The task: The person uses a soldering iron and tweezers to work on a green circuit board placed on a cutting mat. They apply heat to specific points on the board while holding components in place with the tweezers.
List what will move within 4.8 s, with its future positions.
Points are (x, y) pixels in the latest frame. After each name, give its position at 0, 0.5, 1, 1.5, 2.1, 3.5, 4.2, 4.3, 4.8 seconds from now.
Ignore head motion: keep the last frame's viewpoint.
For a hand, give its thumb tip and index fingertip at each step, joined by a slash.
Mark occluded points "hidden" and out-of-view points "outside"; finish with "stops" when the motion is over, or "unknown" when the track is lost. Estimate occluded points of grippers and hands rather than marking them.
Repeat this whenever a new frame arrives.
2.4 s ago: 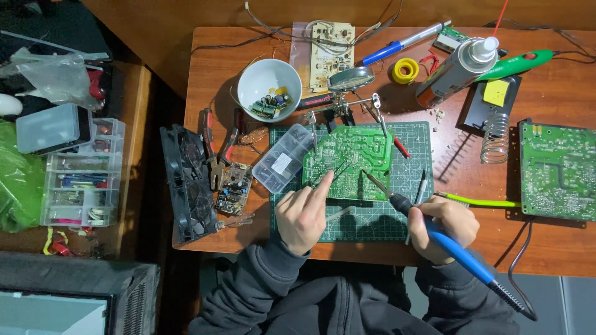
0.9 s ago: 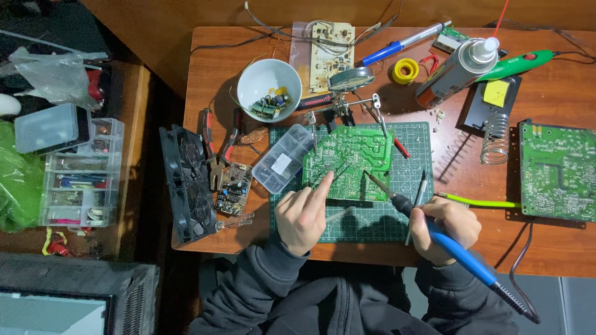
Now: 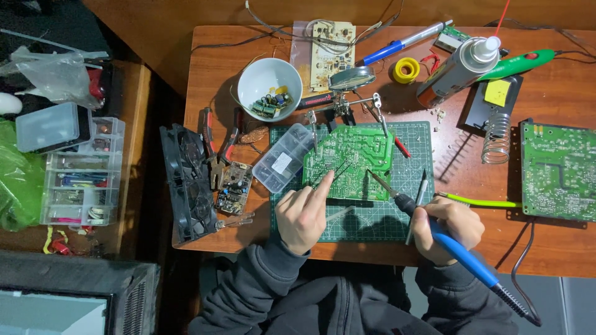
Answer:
blue soldering iron: (449, 243) (449, 243) (450, 242) (450, 243) (465, 246) (461, 248) (460, 251) (457, 249) (444, 244)
black curved tweezers: (336, 173) (336, 173) (336, 172) (338, 173) (341, 176) (355, 174) (347, 172) stops
left hand: (320, 192)/(332, 172) (321, 191)/(333, 171) (321, 190)/(333, 171) (321, 191)/(333, 171) (321, 189)/(334, 176) (318, 188)/(350, 173) (316, 186)/(339, 172) stops
right hand: (419, 208)/(420, 216) (419, 207)/(420, 214) (420, 206)/(420, 214) (420, 206)/(420, 213) (447, 215)/(449, 218) (439, 212)/(441, 218) (439, 222)/(440, 227) (435, 218)/(437, 225) (416, 216)/(416, 221)

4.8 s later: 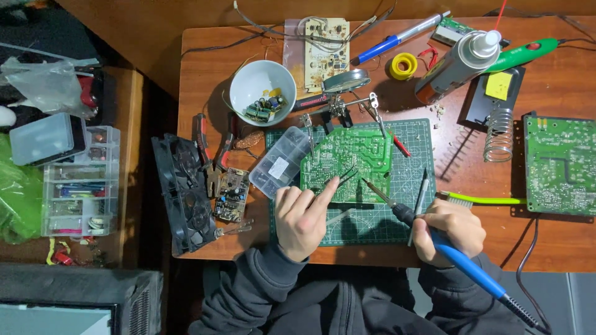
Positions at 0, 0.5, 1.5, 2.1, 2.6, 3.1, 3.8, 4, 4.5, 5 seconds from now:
blue soldering iron: (447, 249) (446, 251) (449, 250) (451, 249) (455, 248) (455, 250) (456, 250) (456, 250) (459, 249) (487, 234)
left hand: (319, 194)/(336, 179) (317, 195)/(334, 177) (320, 196)/(333, 178) (319, 197)/(334, 178) (317, 197)/(334, 180) (311, 193)/(330, 177) (307, 192)/(326, 175) (309, 191)/(326, 176) (310, 191)/(325, 175) (317, 192)/(334, 176)
right hand: (418, 220)/(417, 225) (418, 222)/(417, 225) (419, 219)/(420, 225) (423, 221)/(422, 224) (428, 216)/(426, 224) (429, 215)/(433, 223) (432, 216)/(435, 224) (430, 217)/(434, 224) (435, 214)/(437, 222) (461, 196)/(464, 204)

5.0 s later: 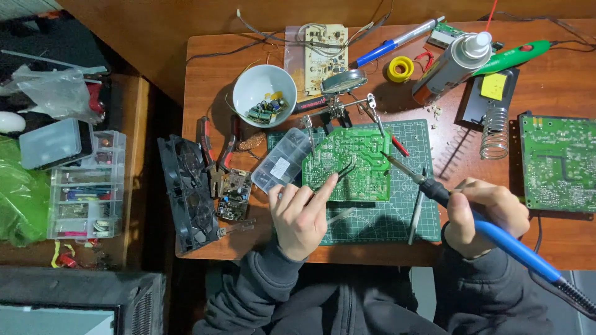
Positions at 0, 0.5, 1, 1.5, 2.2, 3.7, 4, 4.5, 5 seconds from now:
blue soldering iron: (484, 228) (469, 221) (457, 226) (457, 229) (457, 232) (477, 236) (483, 235) (482, 242) (478, 244)
black curved tweezers: (340, 174) (336, 164) (324, 164) (323, 165) (324, 167) (343, 178) (345, 179) (346, 180) (358, 181)
left hand: (318, 190)/(334, 174) (313, 179)/(326, 162) (305, 179)/(319, 163) (310, 179)/(319, 164) (313, 181)/(317, 167) (334, 188)/(338, 178) (336, 189)/(340, 179) (338, 189)/(340, 179) (347, 188)/(351, 180)
right hand: (457, 191)/(461, 200) (440, 193)/(445, 202) (430, 198)/(434, 206) (429, 201)/(433, 209) (426, 205)/(433, 214) (448, 203)/(455, 218) (454, 201)/(459, 214) (451, 208)/(457, 221) (452, 208)/(456, 220)

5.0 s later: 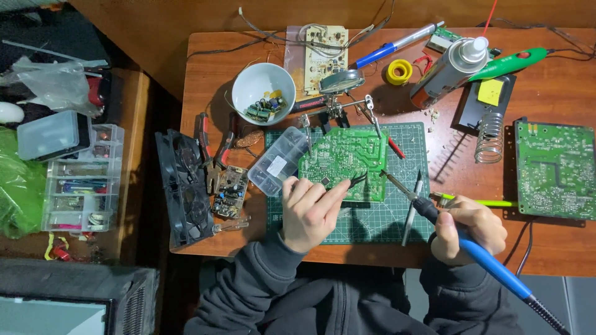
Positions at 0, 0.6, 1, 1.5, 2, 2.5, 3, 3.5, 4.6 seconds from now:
blue soldering iron: (470, 248) (464, 245) (463, 245) (466, 245) (453, 241) (450, 241) (451, 241) (451, 240) (458, 237)
right hand: (446, 211)/(449, 224) (437, 211)/(441, 221) (435, 209)/(439, 221) (436, 209)/(440, 222) (425, 209)/(431, 220) (422, 208)/(423, 218) (424, 209)/(425, 219) (424, 208)/(423, 218) (429, 201)/(432, 214)

